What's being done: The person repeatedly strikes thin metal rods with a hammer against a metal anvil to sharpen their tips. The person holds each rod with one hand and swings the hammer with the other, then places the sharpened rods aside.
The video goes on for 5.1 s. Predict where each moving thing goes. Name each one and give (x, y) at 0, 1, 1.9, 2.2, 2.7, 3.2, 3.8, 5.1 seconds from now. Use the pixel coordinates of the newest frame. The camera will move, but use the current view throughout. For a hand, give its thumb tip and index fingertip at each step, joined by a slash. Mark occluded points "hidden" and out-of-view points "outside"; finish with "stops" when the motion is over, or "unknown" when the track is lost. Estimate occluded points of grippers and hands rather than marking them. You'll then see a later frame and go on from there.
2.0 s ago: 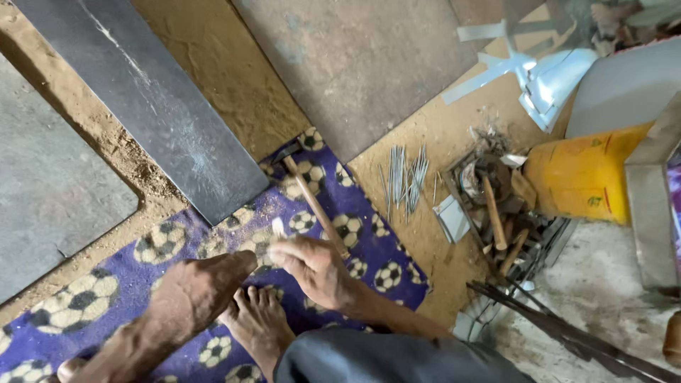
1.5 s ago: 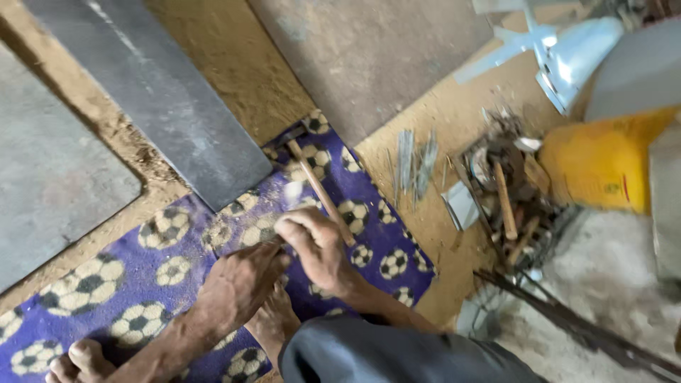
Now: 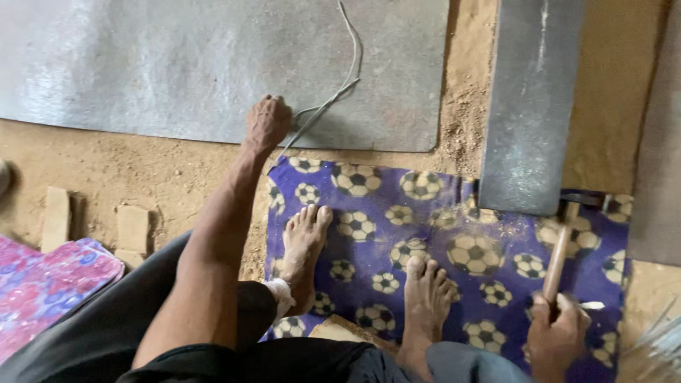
wooden-handled hammer: (560, 251) (564, 252) (599, 259) (608, 235) (594, 209) (580, 184) (627, 182) (635, 289)
long thin metal rod: (322, 105) (457, 121) (528, 203) (524, 196) (516, 191) (530, 187) (526, 178) (533, 180)
left hand: (289, 102)/(285, 106) (449, 135)/(451, 142) (506, 242)/(502, 255) (506, 234)/(502, 248) (503, 234)/(504, 240) (505, 233)/(501, 248) (511, 226)/(509, 241) (518, 227)/(517, 241)
right hand: (537, 298)/(556, 302) (540, 296)/(560, 296) (574, 320)/(571, 310) (563, 310)/(565, 303) unknown

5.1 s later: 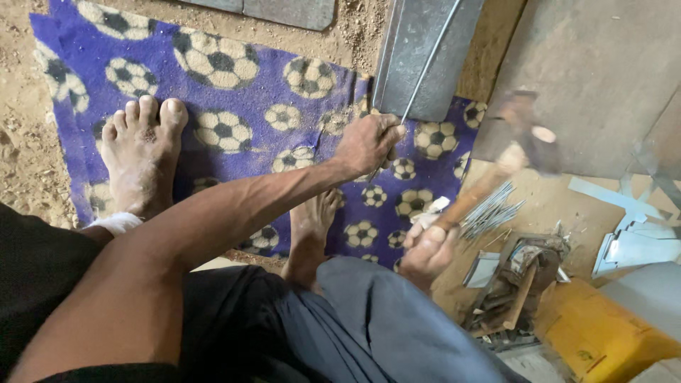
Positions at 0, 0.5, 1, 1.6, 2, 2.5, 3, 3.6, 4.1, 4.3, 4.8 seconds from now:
wooden-handled hammer: (485, 184) (458, 147) (558, 173) (642, 190) (489, 88) (574, 213) (444, 133) (550, 144) (469, 85) (572, 114) (484, 91)
left hand: (402, 128)/(398, 142) (402, 127)/(397, 141) (403, 128)/(398, 143) (385, 132)/(389, 139) (384, 130)/(384, 141) (392, 130)/(392, 139) (391, 129)/(391, 143) (390, 131)/(389, 148) (391, 134)/(393, 142) (390, 134)/(391, 141) (390, 135)/(389, 148)
right hand: (442, 218)/(432, 211) (429, 206)/(429, 202) (473, 201)/(459, 193) outside (439, 144)/(436, 142) (473, 223)/(463, 205) (437, 194)/(423, 197) (470, 175)/(460, 166) (465, 150)/(450, 153) (489, 161)/(475, 154) (466, 153)/(453, 149)

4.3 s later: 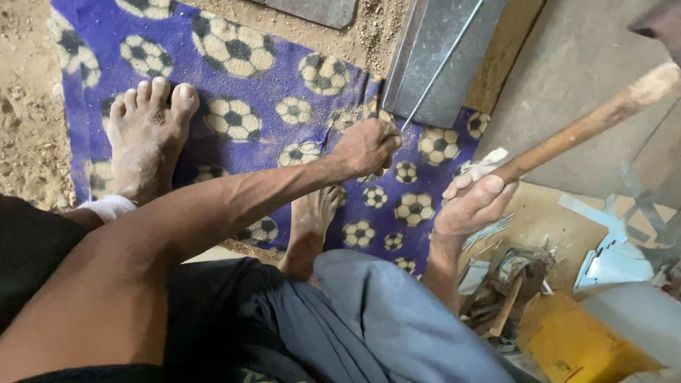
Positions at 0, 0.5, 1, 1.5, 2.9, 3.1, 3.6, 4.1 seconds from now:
wooden-handled hammer: (575, 133) (492, 104) (517, 83) (584, 108) (526, 94) (506, 119) (584, 155) (463, 113)
long thin metal rod: (431, 84) (430, 86) (427, 92) (426, 90) (439, 115) (431, 88) stops
left hand: (396, 138)/(397, 145) (396, 139)/(394, 151) (394, 138)/(392, 148) (393, 142)/(389, 156) (409, 167)/(399, 178) (405, 141)/(396, 157) (409, 133)/(404, 148) (411, 133)/(404, 148)
right hand: (492, 171)/(478, 163) (470, 162)/(456, 158) (482, 149)/(462, 157) (502, 156)/(486, 151) (444, 144)/(455, 141) (445, 164)/(447, 163) (500, 177)/(492, 157) (463, 186)/(449, 186)

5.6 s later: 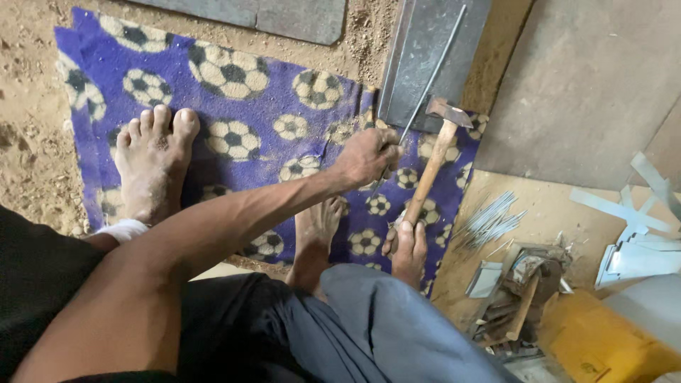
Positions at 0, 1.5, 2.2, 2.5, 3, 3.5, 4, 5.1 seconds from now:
wooden-handled hammer: (430, 172) (494, 117) (465, 126) (438, 155) (491, 165) (474, 123) (513, 103) (594, 144)
right hand: (408, 224)/(399, 227) (456, 186)/(440, 191) (445, 193)/(432, 191) (436, 217)/(425, 211) (446, 215)/(433, 214) (452, 187)/(442, 189) (473, 166)/(472, 162) (537, 179)/(507, 167)

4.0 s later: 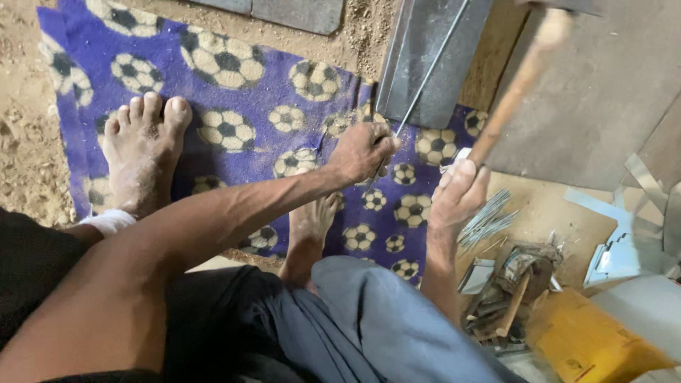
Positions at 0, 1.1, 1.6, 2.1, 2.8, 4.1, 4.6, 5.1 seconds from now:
wooden-handled hammer: (511, 98) (591, 142) (579, 89) (454, 124) (470, 113) (433, 167) (484, 216) (442, 166)
long thin metal rod: (422, 85) (413, 90) (397, 87) (422, 84) (420, 88) (423, 91) (415, 106) (413, 98)
left hand: (395, 142)/(390, 155) (387, 137)/(387, 153) (378, 158)/(377, 170) (396, 147)/(384, 159) (401, 142)/(389, 156) (404, 138)/(391, 157) (399, 40)/(408, 50) (432, 27)/outside
right hand: (469, 161)/(468, 157) (533, 175)/(503, 163) (531, 77)/(508, 97) (434, 181)/(424, 181) (448, 177)/(441, 170) (415, 221)/(406, 223) (440, 231)/(429, 230) (415, 213)/(419, 208)

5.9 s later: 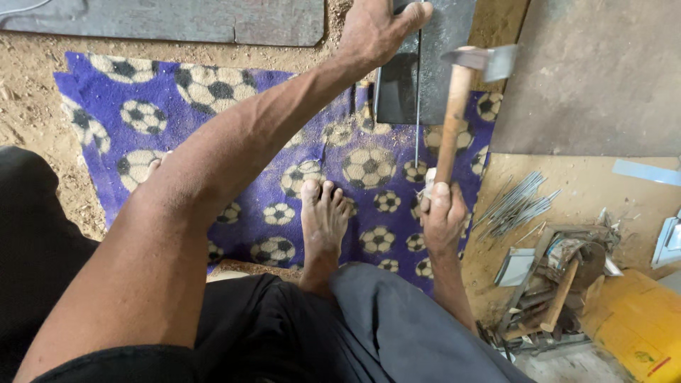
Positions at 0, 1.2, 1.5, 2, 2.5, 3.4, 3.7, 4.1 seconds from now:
wooden-handled hammer: (450, 130) (451, 149) (492, 121) stops
long thin metal rod: (418, 85) (411, 69) (403, 77) (395, 122) (448, 125) (463, 139) (448, 134) (411, 148)
left hand: (440, 1)/(422, 4) outside (382, 25)/(392, 21) (366, 99)/(348, 101) (430, 126)/(408, 137) (455, 159)/(447, 160) (424, 153)/(410, 165) (394, 164)/(388, 171)
right hand: (443, 185)/(431, 193) (442, 181)/(432, 196) (447, 156)/(460, 144) (404, 133)/(404, 122) (470, 123)/(461, 120) (491, 126)/(481, 113) (477, 138)/(469, 127) (443, 148)/(436, 120)

